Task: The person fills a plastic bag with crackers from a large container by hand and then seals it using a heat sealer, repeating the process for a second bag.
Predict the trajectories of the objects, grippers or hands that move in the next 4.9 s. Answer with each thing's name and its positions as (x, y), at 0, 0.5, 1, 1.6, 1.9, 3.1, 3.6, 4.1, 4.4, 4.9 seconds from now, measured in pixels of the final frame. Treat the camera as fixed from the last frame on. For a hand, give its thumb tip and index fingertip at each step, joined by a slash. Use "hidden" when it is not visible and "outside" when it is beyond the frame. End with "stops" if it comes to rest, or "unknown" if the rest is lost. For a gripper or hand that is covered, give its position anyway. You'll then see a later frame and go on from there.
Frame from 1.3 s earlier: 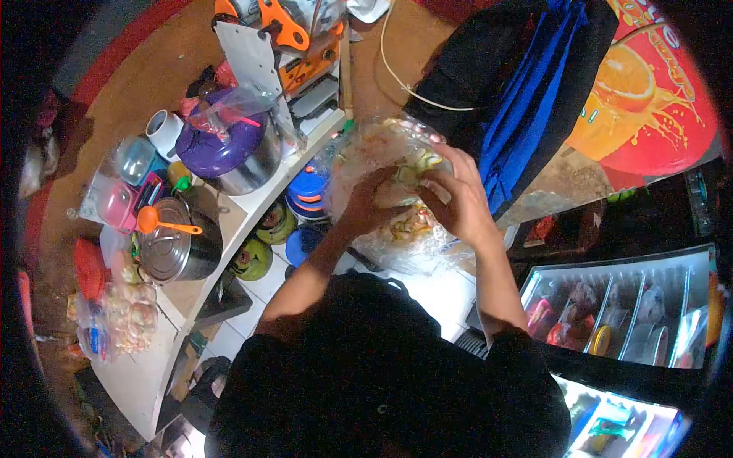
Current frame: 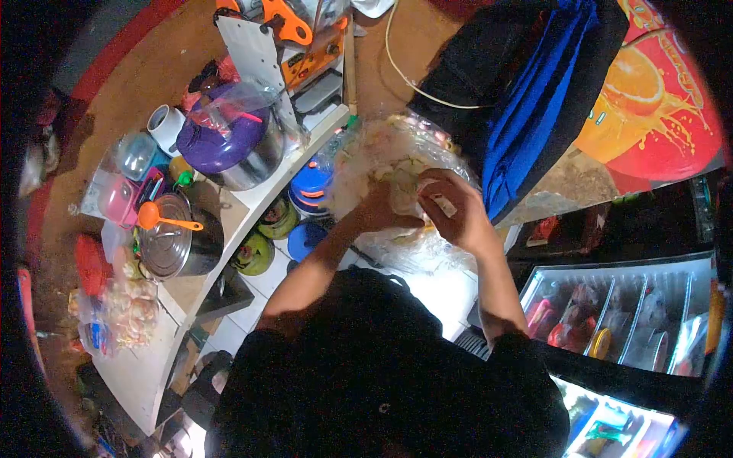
small clear plastic bag: (403, 192) (410, 189) (404, 188) (408, 194) (409, 185) (362, 167) (358, 156) (361, 153) (386, 172) (395, 168)
left hand: (420, 225)/(416, 176) (415, 209)/(412, 168) (408, 205)/(401, 165) (409, 221)/(404, 177) (400, 207)/(399, 166) (383, 194)/(371, 159) (371, 177)/(363, 146) (379, 179)/(363, 142) (386, 196)/(366, 152) (389, 197)/(367, 162)
right hand: (428, 205)/(429, 194) (433, 197)/(442, 187) (423, 210)/(430, 198) (439, 195)/(435, 179) (430, 208)/(433, 190) (412, 197)/(411, 192) (385, 236)/(367, 219) (385, 235)/(375, 222) (386, 232)/(382, 221) (444, 185)/(454, 170)

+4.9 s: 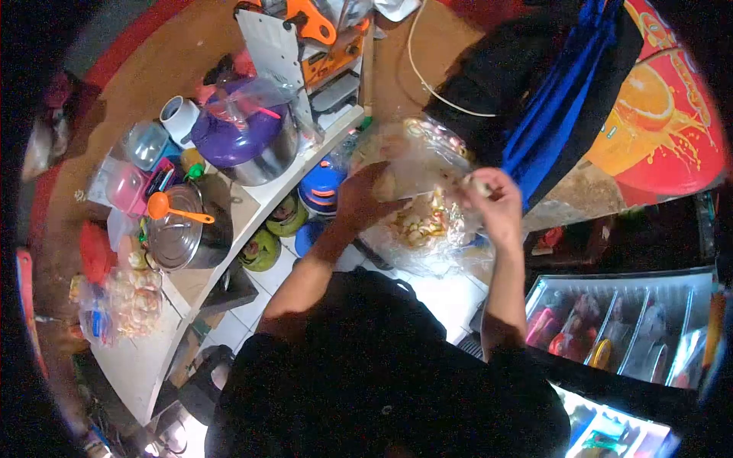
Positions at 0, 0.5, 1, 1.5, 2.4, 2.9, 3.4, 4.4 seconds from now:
small clear plastic bag: (412, 172) (429, 181) (431, 181) (433, 178) (373, 161) (368, 173) (374, 177) (413, 175)
green-edged white cracker: (481, 187) (471, 176) (440, 178) (445, 172) hidden hidden hidden hidden
left hand: (405, 200)/(385, 164) (427, 212)/(411, 171) (418, 216)/(418, 171) (418, 215)/(416, 166) (393, 193)/(375, 158) (386, 201)/(376, 167) (391, 209)/(372, 165) (420, 210)/(406, 165)
right hand: (460, 191)/(470, 176) (461, 182)/(463, 164) (453, 154)/(458, 152) (473, 136)/(475, 136) (444, 170)/(444, 171) (379, 226)/(383, 193) (400, 230)/(401, 225) (489, 180)/(487, 172)

